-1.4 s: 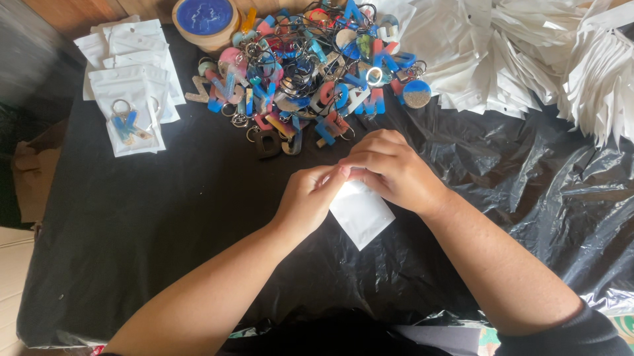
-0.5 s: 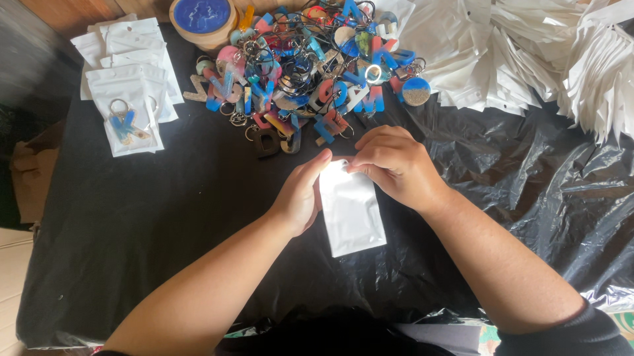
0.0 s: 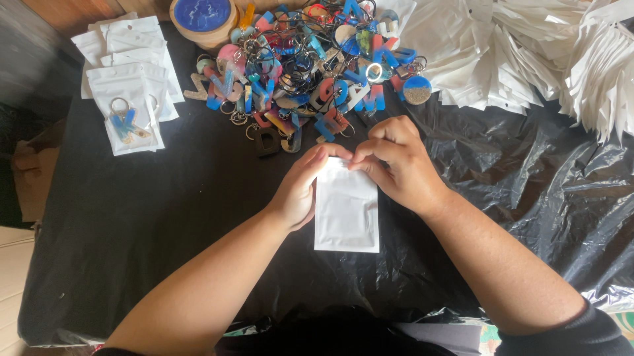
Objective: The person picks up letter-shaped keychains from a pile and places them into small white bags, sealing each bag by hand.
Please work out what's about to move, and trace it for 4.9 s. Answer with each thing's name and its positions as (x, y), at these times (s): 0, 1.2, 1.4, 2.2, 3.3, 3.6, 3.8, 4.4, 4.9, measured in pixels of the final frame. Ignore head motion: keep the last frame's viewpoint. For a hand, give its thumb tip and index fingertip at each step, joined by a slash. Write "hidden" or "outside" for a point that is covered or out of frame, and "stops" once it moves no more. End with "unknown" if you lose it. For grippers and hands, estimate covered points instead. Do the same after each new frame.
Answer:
small white zip bag: (347, 206) (381, 190) (381, 189) (341, 210) (325, 196) (324, 201) (324, 200) (334, 186) (321, 171)
left hand: (323, 150)/(347, 154) (343, 167)/(352, 165) (341, 170)/(352, 175) (342, 170)/(351, 157) (342, 162)/(348, 160) (344, 167)/(345, 166) (343, 163)/(349, 161) (328, 155)/(343, 138) (294, 140)/(313, 117)
right hand: (349, 161)/(355, 159) (355, 165)/(358, 166) (353, 165)/(354, 166) (347, 190)/(348, 190) (354, 175)/(339, 179) (360, 183)/(339, 176) (357, 182)/(342, 182) (352, 175)/(351, 131) (376, 123)/(389, 98)

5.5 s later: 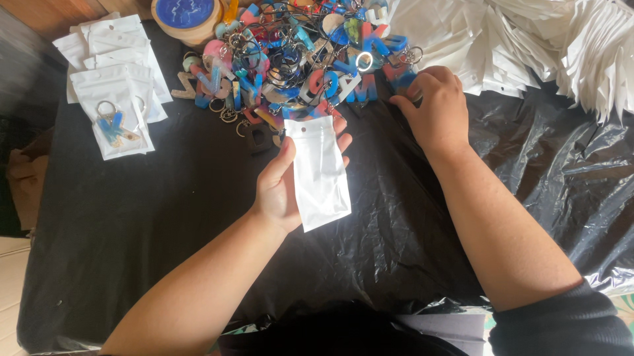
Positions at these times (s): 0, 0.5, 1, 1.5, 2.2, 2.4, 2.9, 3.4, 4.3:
small white zip bag: (319, 173) (325, 179) (325, 180) (325, 180) (327, 181) (327, 181) (325, 179) (325, 179) (327, 188)
round blue resin keychain: (414, 83) (417, 87) (377, 115) (366, 157) (371, 168) (372, 169) (372, 151) (376, 129) (353, 141)
left hand: (287, 141)/(327, 119) (299, 146)/(338, 128) (305, 141)/(339, 127) (308, 140)/(342, 128) (308, 144)/(341, 128) (309, 144)/(341, 127) (307, 143)/(339, 128) (307, 142)/(343, 132) (321, 147)/(362, 149)
right hand: (396, 101)/(415, 100) (411, 98)/(416, 66) (387, 113)/(386, 92) (364, 144)/(361, 116) (362, 183)/(362, 157) (372, 193)/(365, 158) (369, 166)/(363, 137) (382, 124)/(373, 115) (362, 142)/(362, 127)

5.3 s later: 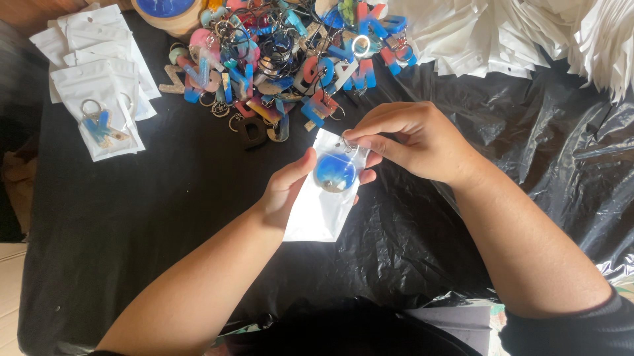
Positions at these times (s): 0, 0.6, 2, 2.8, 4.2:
small white zip bag: (325, 188) (324, 184) (357, 175) (340, 158) (345, 161)
round blue resin keychain: (335, 172) (330, 176) (355, 187) (345, 170) (345, 179)
left hand: (316, 142)/(361, 147) (317, 135)/(362, 145) (338, 153)/(358, 166) (321, 147)/(335, 146) (338, 142)/(346, 141)
right hand: (356, 143)/(345, 136) (374, 148)/(355, 117) (354, 149)/(356, 157) (360, 127)/(346, 137) (358, 137)/(350, 151)

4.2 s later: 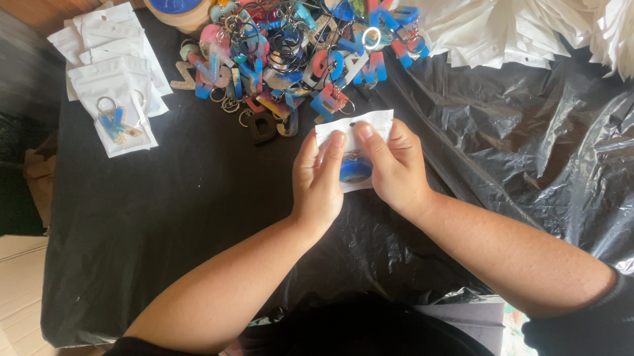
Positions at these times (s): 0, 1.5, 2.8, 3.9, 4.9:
small white zip bag: (355, 153) (291, 134) (85, 138) (74, 112) (74, 112)
round blue resin keychain: (355, 172) (298, 149) (123, 135) hidden (104, 133)
left hand: (348, 134)/(356, 133) (282, 127)/(264, 94) (162, 137)/(97, 131) (126, 78)/(114, 101) (264, 95)/(263, 102)
right hand: (369, 129)/(360, 144) (402, 121)/(365, 110) (415, 111)/(369, 109) (486, 41)/(489, 36) (502, 28)/(497, 32)

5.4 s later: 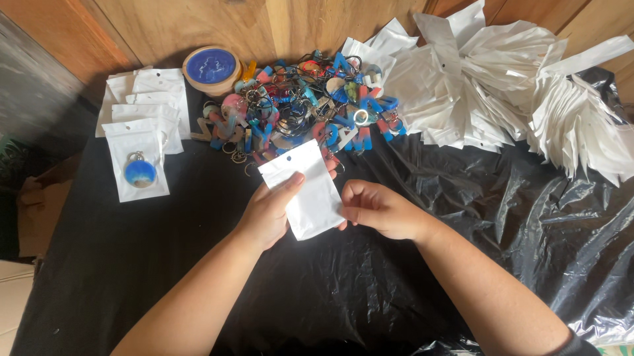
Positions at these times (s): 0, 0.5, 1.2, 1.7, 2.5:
small white zip bag: (304, 190) (327, 220) (322, 234) (316, 232) (361, 250)
left hand: (310, 174)/(321, 157) (334, 222)/(335, 199) (318, 189)/(348, 193) (318, 191)/(344, 188) (335, 215)/(332, 208)
right hand: (341, 213)/(342, 216) (338, 194)/(342, 173) (335, 199)/(334, 195) (339, 199)/(327, 195) (341, 205)/(334, 210)

